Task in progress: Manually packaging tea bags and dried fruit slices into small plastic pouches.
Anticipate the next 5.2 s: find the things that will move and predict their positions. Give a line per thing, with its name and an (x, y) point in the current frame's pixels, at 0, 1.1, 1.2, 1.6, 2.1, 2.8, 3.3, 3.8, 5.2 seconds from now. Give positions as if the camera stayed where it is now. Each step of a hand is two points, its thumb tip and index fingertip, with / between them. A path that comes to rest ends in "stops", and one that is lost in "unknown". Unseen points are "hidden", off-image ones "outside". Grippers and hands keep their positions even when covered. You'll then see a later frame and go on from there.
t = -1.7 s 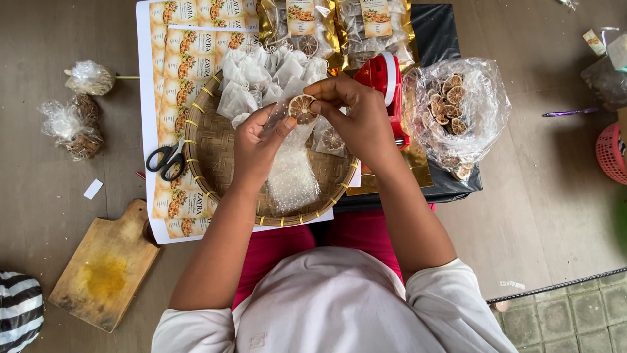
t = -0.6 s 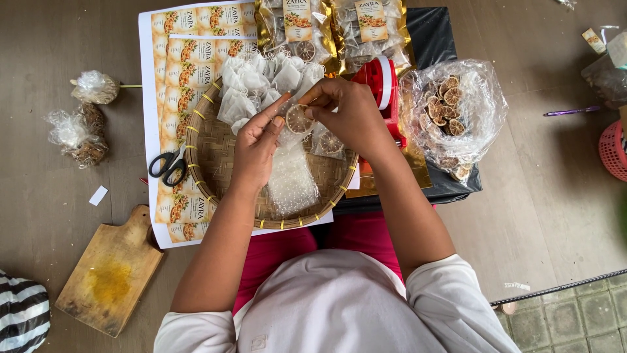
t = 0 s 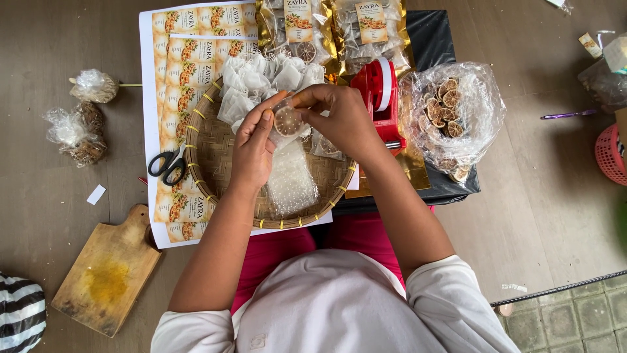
small clear plastic pouch: (287, 125) (287, 127) (286, 127) (286, 126) (288, 112) (284, 115) (283, 117) (287, 122) (288, 124)
left hand: (269, 115)/(278, 93) (273, 117)/(285, 113) (273, 115)/(288, 99) (274, 113)/(286, 92) (296, 132)/(292, 112) (276, 116)/(283, 109) (273, 113)/(278, 108) (275, 112)/(280, 101) (284, 118)/(287, 119)
right hand: (302, 115)/(293, 104) (287, 115)/(291, 104) (290, 112)/(293, 108) (294, 105)/(296, 102) (298, 115)/(298, 101) (293, 113)/(287, 91) (287, 111)/(292, 106) (299, 110)/(300, 102) (322, 111)/(321, 84)

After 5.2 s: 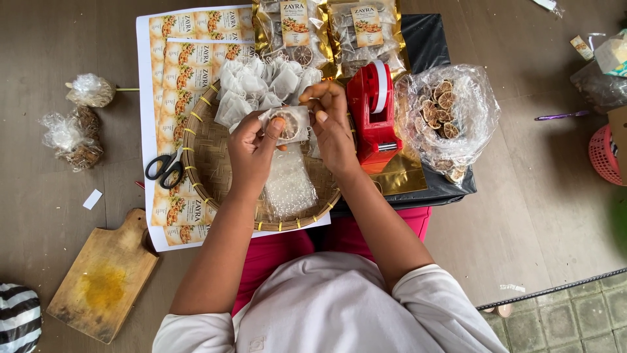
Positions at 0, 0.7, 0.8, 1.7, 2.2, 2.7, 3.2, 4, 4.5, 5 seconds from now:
dried citrus slice: (285, 126) (288, 123) (288, 123) (287, 120) (287, 117) (291, 114) (294, 112) (292, 114) (287, 115) (263, 110)
small clear plastic pouch: (285, 126) (288, 123) (288, 123) (287, 120) (288, 118) (292, 116) (294, 113) (292, 116) (286, 113) (266, 111)
left hand: (280, 119)/(284, 120) (267, 114)/(284, 118) (273, 114)/(288, 125) (274, 115)/(285, 115) (273, 115)/(276, 123) (277, 116)/(277, 123) (283, 118)/(280, 121) (280, 118)/(277, 122) (291, 123)/(283, 119) (265, 110)/(260, 107)
right hand: (318, 112)/(317, 85) (302, 111)/(304, 116) (299, 111)/(301, 113) (297, 115)/(296, 120) (300, 111)/(301, 113) (307, 107)/(308, 110) (311, 103)/(311, 105) (310, 106)/(311, 108) (295, 119)/(300, 121) (335, 94)/(317, 80)

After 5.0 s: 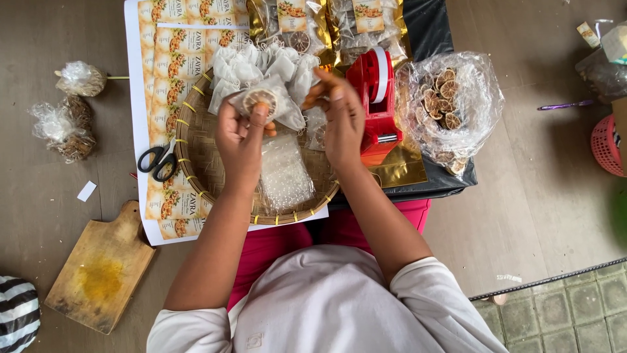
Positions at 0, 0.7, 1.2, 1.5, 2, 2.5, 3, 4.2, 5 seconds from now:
dried citrus slice: (261, 103) (264, 102) (273, 104) (280, 105) (286, 106) (286, 106) (288, 107) (283, 108) (281, 118)
small clear plastic pouch: (264, 104) (267, 102) (276, 103) (283, 104) (288, 105) (288, 105) (290, 107) (283, 108) (282, 115)
left hand: (262, 103)/(257, 99) (268, 109)/(261, 95) (271, 107)/(264, 99) (276, 108)/(268, 101) (281, 109)/(273, 102) (280, 109)/(272, 101) (281, 109)/(273, 101) (285, 116)/(275, 100) (289, 125)/(283, 109)
right hand: (335, 86)/(316, 72) (329, 122)/(317, 98) (407, 108)/(405, 108) (393, 122)/(396, 126) (388, 127)/(389, 133) (397, 134)/(400, 141) (394, 148)/(396, 153) (357, 169)/(356, 160) (291, 125)/(299, 118)

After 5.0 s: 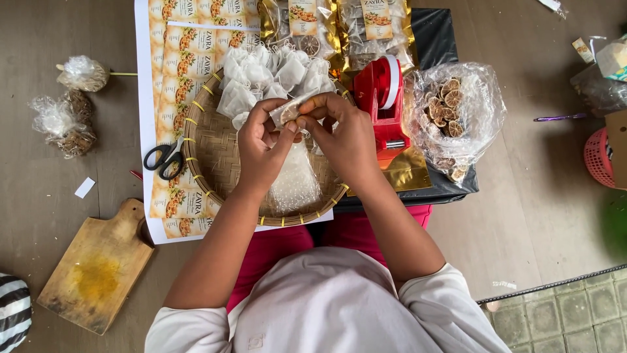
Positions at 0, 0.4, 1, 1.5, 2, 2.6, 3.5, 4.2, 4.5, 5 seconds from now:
dried citrus slice: (291, 113) (282, 113) (277, 112) (279, 107) (288, 106) (326, 136) stops
small clear plastic pouch: (292, 110) (282, 111) (278, 111) (282, 107) (289, 106) (327, 138) stops
clear pouch with citrus slice: (332, 134) (332, 134) (332, 134) (332, 134) (322, 147) (353, 99) (305, 111) stops
left hand: (295, 121)/(290, 105) (280, 111)/(280, 107) (268, 106)/(267, 104) (272, 100)/(270, 98) (276, 106)/(277, 94) (314, 136)/(317, 109) (307, 118)/(300, 121) stops
right hand: (297, 122)/(305, 115) (292, 126)/(306, 112) (299, 119)/(318, 102) (337, 119)/(332, 98) (322, 151)/(335, 134) (360, 103)/(357, 80) (400, 126)/(399, 129) (401, 139)/(403, 139) (404, 152)/(403, 153) (395, 154)/(396, 158)

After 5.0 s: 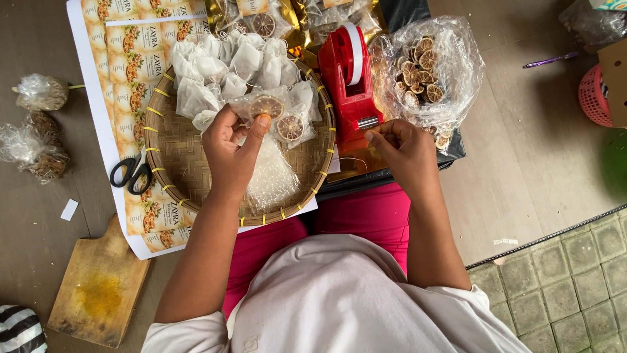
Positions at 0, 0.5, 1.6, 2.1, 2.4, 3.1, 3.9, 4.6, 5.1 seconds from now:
clear pouch with citrus slice: (265, 109) (262, 111) (259, 108) (255, 108) (253, 109) (246, 107) (246, 108) (245, 108) (240, 109)
left hand: (267, 117)/(259, 115) (265, 120)/(260, 118) (264, 121)/(258, 114) (262, 122)/(258, 116) (255, 118)/(255, 113) (245, 111)/(249, 109) stops
right hand: (368, 136)/(371, 139) (354, 172)/(352, 162) (271, 120)/(276, 115) (270, 118)/(268, 113) (264, 123)/(262, 117) (259, 125)/(271, 119) (261, 123)/(274, 109) (258, 126)/(276, 119) (256, 120)/(251, 113)

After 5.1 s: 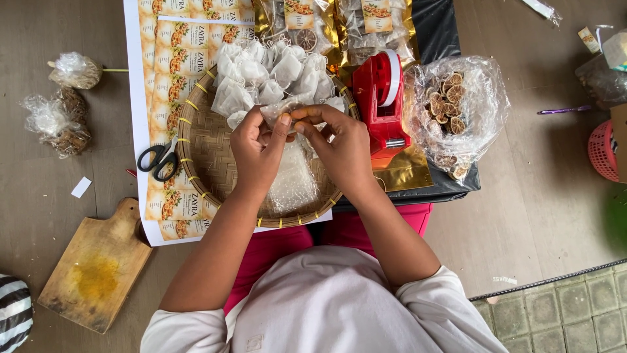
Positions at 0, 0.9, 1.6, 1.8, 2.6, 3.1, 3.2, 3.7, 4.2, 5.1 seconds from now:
clear pouch with citrus slice: (284, 112) (288, 114) (285, 114) (285, 113) (283, 114) (283, 116) (288, 114) (289, 116) (294, 118) (298, 125)
right hand: (297, 124)/(294, 117) (297, 130)/(317, 119) (294, 126)/(310, 125) (293, 126)/(310, 126) (295, 128)/(313, 130) (291, 126)/(312, 106) (291, 123)/(304, 108) (292, 126)/(301, 115) (291, 130)/(302, 115) (305, 116)/(308, 125)

